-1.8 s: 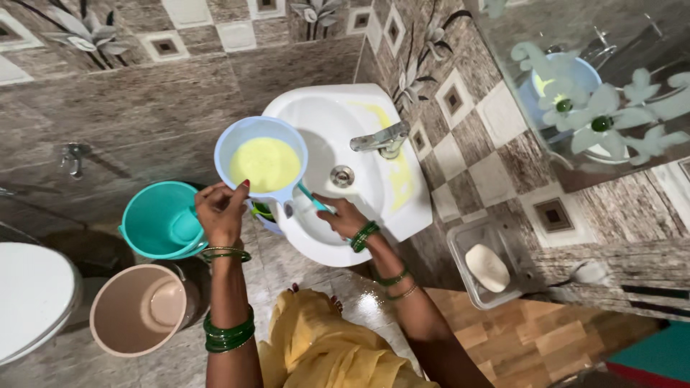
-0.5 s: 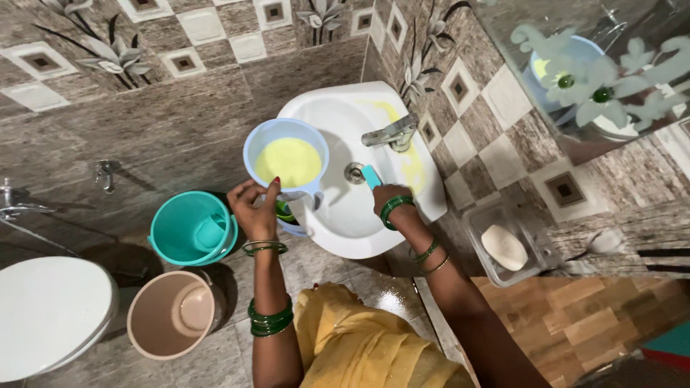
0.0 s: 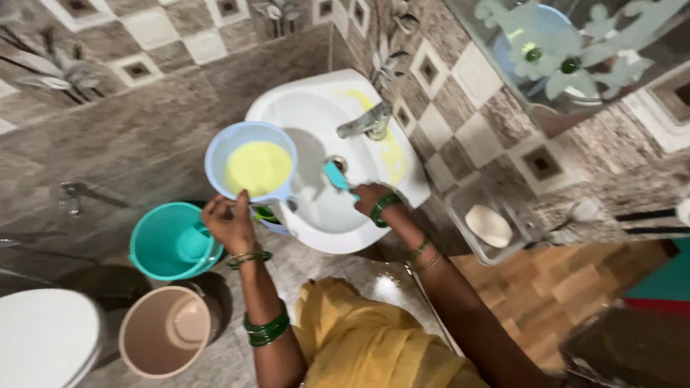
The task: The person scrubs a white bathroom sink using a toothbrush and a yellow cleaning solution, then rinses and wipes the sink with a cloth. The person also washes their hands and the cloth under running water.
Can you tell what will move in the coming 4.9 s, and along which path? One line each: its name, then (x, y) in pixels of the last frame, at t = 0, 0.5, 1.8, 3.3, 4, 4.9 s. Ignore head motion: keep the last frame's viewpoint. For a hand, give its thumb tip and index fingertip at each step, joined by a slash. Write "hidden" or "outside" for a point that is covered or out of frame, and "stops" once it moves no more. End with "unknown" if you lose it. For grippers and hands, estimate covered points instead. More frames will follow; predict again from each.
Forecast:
light blue plastic mug: (252, 163) (260, 168) (326, 170) stops
teal scrub brush: (344, 185) (375, 175) (404, 155) (406, 163) (411, 171) (390, 157)
left hand: (245, 194)/(241, 207) (253, 199)/(252, 212) (308, 195)/(303, 206) (310, 204)/(307, 214) (313, 198)/(308, 209) (309, 198)/(302, 206)
right hand: (357, 206)/(352, 195) (389, 209)/(395, 194) (415, 186)/(415, 173) (416, 186)/(418, 182) (420, 206)/(422, 200) (390, 192)/(393, 183)

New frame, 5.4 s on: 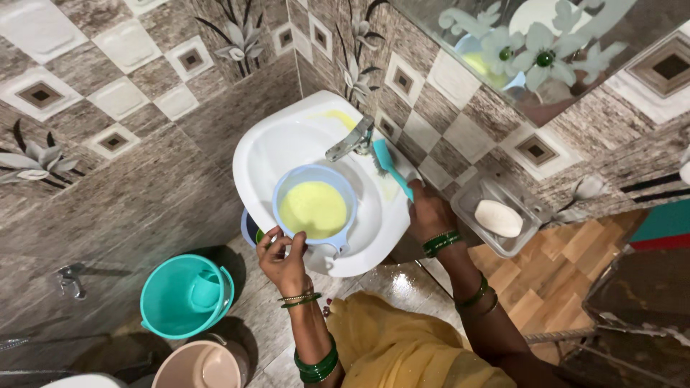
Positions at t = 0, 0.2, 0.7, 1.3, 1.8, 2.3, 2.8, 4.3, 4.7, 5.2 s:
light blue plastic mug: (314, 204) (314, 202) (321, 203) (322, 197) (324, 198) (324, 198) (299, 205) (240, 194) stops
teal scrub brush: (391, 168) (390, 159) (385, 157) (398, 186) (403, 195) (394, 181) (361, 205) (321, 112) (337, 121) (298, 135)
left hand: (302, 234)/(297, 242) (302, 232)/(298, 240) (308, 230)/(304, 239) (310, 226)/(304, 234) (311, 225)/(306, 232) (310, 226)/(305, 234) (287, 237)/(281, 246) (237, 228)/(233, 237) stops
right hand: (411, 202)/(414, 182) (408, 184)/(407, 176) (402, 184)/(401, 183) (411, 214)/(410, 205) (423, 227)/(421, 214) (417, 223)/(412, 209) (399, 229)/(387, 213) (327, 132)/(326, 129) (352, 122)/(352, 123) (326, 155)/(323, 151)

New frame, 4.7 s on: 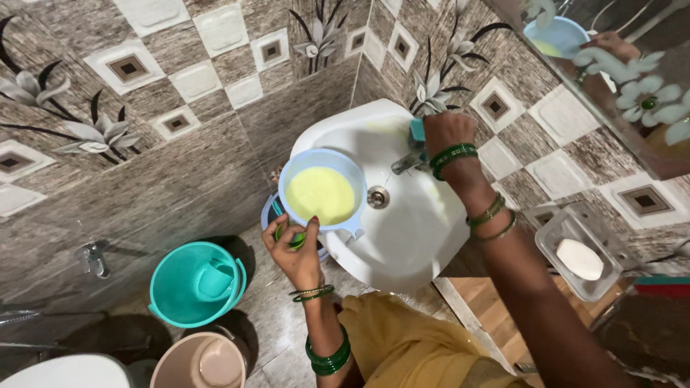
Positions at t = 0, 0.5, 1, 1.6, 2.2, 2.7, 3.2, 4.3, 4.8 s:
teal scrub brush: (418, 131) (379, 138) (378, 137) (378, 210) (402, 198) (401, 199) (414, 219) (386, 186) (384, 189)
right hand: (435, 134)/(433, 136) (403, 163)/(400, 159) (397, 165)/(392, 160) (411, 221)/(405, 219) (415, 221)/(416, 214) (413, 223)/(413, 221) (430, 248)/(427, 244) (401, 214)/(398, 214) (401, 217)/(398, 213)

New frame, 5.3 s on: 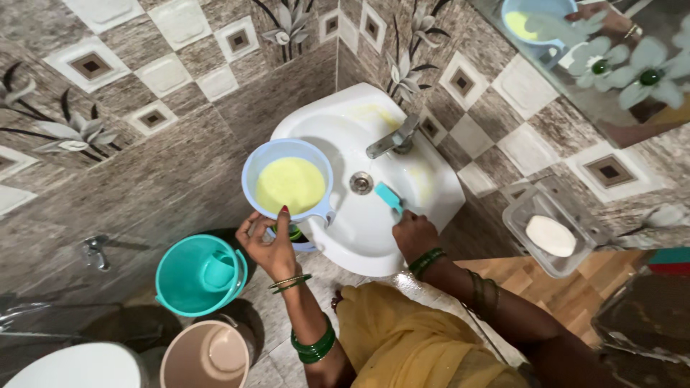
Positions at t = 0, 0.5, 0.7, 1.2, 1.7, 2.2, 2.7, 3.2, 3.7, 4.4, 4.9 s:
light blue plastic mug: (287, 180) (291, 182) (291, 182) (287, 180) (291, 182) (285, 162) (288, 156) (292, 155) (296, 154) (289, 154) (292, 160)
teal scrub brush: (394, 203) (351, 208) (353, 155) (371, 107) (364, 119) (363, 122) (386, 117) (344, 151) (376, 191) (366, 169) (342, 190)
left hand: (285, 212)/(281, 223) (287, 212)/(282, 223) (287, 213)/(283, 224) (285, 211)/(280, 225) (286, 210)/(283, 220) (268, 187)/(269, 200) (270, 179)/(269, 193) (277, 177)/(271, 189) (281, 177)/(274, 186) (275, 177)/(268, 189) (276, 180)/(270, 191)
right hand: (405, 228)/(406, 230) (367, 216)/(356, 203) (387, 185)/(380, 180) (388, 119)/(387, 122) (383, 138)/(386, 136) (387, 126)/(384, 127) (398, 123)/(398, 123) (374, 163)/(375, 163) (399, 203)/(398, 206) (389, 198)/(386, 194) (362, 201)/(357, 195)

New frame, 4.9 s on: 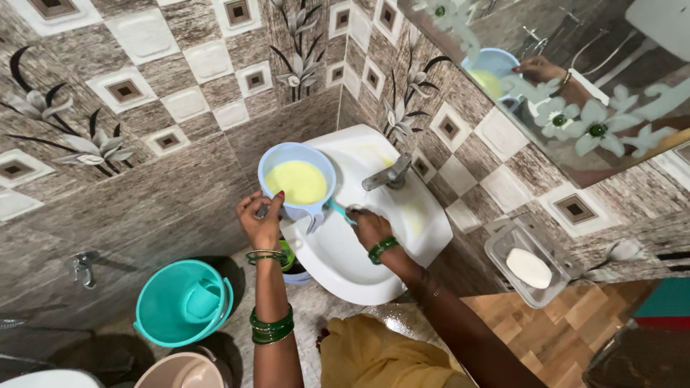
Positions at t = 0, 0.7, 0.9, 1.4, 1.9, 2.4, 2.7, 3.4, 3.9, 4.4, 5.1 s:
light blue plastic mug: (296, 178) (271, 191) (280, 191) (288, 189) (335, 209) (351, 212) (354, 217) (357, 215) (363, 218) (360, 217) (356, 217)
teal scrub brush: (341, 211) (328, 178) (364, 189) (342, 210) (425, 192) (428, 203) (423, 190) (425, 212) (425, 191) (405, 216) (409, 191)
left hand: (280, 196)/(273, 207) (254, 216)/(251, 227) (263, 218)/(260, 228) (275, 216)/(271, 226) (316, 230)/(314, 240) (331, 233)/(328, 243) (337, 237)/(334, 246) (341, 236)/(324, 236) (346, 239)/(343, 251) (344, 239)/(341, 250) (340, 240)/(333, 248)
right hand: (359, 222)/(354, 217) (349, 202)/(347, 195) (378, 214)/(374, 206) (358, 227)/(356, 218) (442, 225)/(440, 214) (446, 231)/(446, 233) (442, 227)/(441, 222) (441, 223)/(439, 241) (435, 213)/(435, 209) (427, 239)/(419, 225) (429, 211)/(426, 202)

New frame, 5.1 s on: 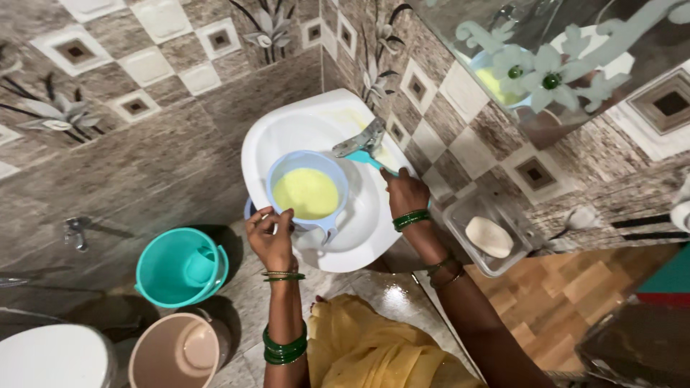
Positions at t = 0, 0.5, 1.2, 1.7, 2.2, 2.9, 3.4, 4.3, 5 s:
light blue plastic mug: (307, 188) (318, 187) (317, 188) (319, 188) (319, 188) (324, 187) (318, 188) (251, 195) (210, 215)
teal scrub brush: (372, 162) (384, 170) (399, 170) (399, 169) (390, 183) (384, 172) (388, 189) (330, 188) (275, 182)
left hand: (290, 211)/(283, 218) (298, 210)/(296, 221) (300, 211)/(296, 221) (299, 211)/(296, 220) (299, 212)/(297, 220) (303, 209)/(300, 219) (297, 209)/(294, 221) (234, 225)/(237, 233) (200, 249)/(202, 258)
right hand: (392, 183)/(390, 173) (405, 198)/(400, 183) (415, 202)/(415, 197) (420, 203)/(423, 202) (413, 202)/(413, 199) (402, 191)/(401, 190) (402, 203)/(403, 217) (348, 200)/(349, 202) (312, 211)/(305, 188)

